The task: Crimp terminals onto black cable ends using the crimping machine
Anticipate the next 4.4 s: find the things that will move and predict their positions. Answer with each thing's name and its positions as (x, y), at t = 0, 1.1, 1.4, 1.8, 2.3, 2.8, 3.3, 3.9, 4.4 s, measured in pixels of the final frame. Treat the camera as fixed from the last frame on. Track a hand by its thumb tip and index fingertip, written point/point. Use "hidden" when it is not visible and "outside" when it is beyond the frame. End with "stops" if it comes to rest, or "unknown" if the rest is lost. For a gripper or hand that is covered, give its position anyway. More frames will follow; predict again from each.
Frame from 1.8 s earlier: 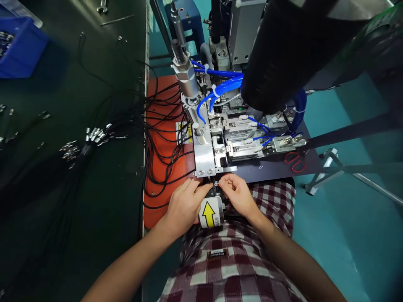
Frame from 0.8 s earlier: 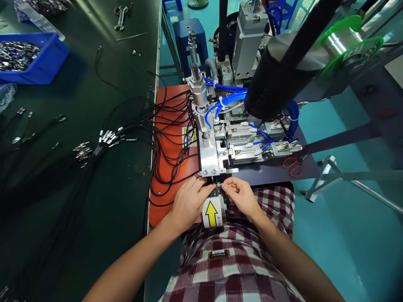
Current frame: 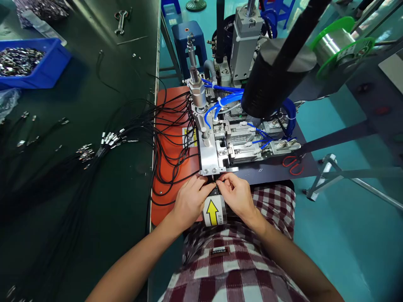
black cable with stripped end: (162, 205) (163, 204) (163, 205) (162, 205) (163, 205) (164, 205) (165, 206) (162, 208) (163, 193)
left hand: (207, 188)/(216, 184) (207, 190)/(215, 185) (207, 189)/(215, 184) (207, 189)/(216, 184) (208, 190)/(215, 184) (207, 194)/(215, 184) (208, 194)/(215, 185) (198, 197)/(208, 185) (193, 205)/(191, 186)
right hand: (220, 181)/(220, 184) (227, 178)/(227, 182) (219, 182)/(219, 181) (223, 181)/(223, 185) (221, 180)/(222, 184) (226, 178)/(225, 185) (224, 178)/(223, 186) (223, 179)/(223, 185) (229, 178)/(226, 184)

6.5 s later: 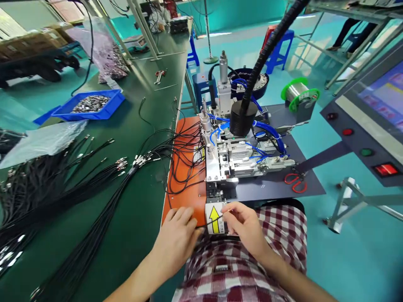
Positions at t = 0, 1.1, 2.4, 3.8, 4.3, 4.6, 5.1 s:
black cable with stripped end: (170, 206) (181, 199) (178, 201) stops
left hand: (200, 225)/(199, 227) (230, 215)/(230, 223) (224, 197)/(222, 198) (223, 199)/(221, 201) stops
right hand: (223, 212)/(221, 214) (229, 211)/(227, 213) (232, 209)/(224, 200) (222, 204)/(224, 209) (224, 199)/(227, 203) stops

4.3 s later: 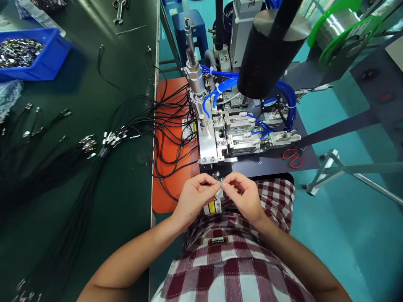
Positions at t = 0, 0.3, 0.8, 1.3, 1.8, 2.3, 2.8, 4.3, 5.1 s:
left hand: (222, 184)/(218, 188) (220, 183)/(217, 188) (221, 183)/(217, 188) (221, 186)/(218, 189) (221, 187)/(219, 190) (221, 186)/(219, 189) (227, 199)/(223, 200) (220, 183)/(216, 188) (220, 182)/(216, 188)

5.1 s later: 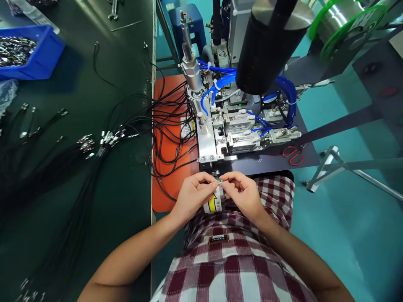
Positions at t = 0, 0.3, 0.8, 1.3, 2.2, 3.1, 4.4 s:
black cable with stripped end: (165, 192) (165, 194) (165, 194) (162, 180) stops
left hand: (219, 180)/(216, 186) (219, 187)/(219, 188) (221, 184)/(218, 181) (203, 179)/(215, 173) (205, 179)/(213, 172) stops
right hand: (223, 182)/(222, 181) (220, 183)/(222, 189) (222, 182)/(224, 188) (221, 171)/(223, 175) (220, 170)/(222, 174) (218, 168)/(218, 171) (222, 172)/(222, 176)

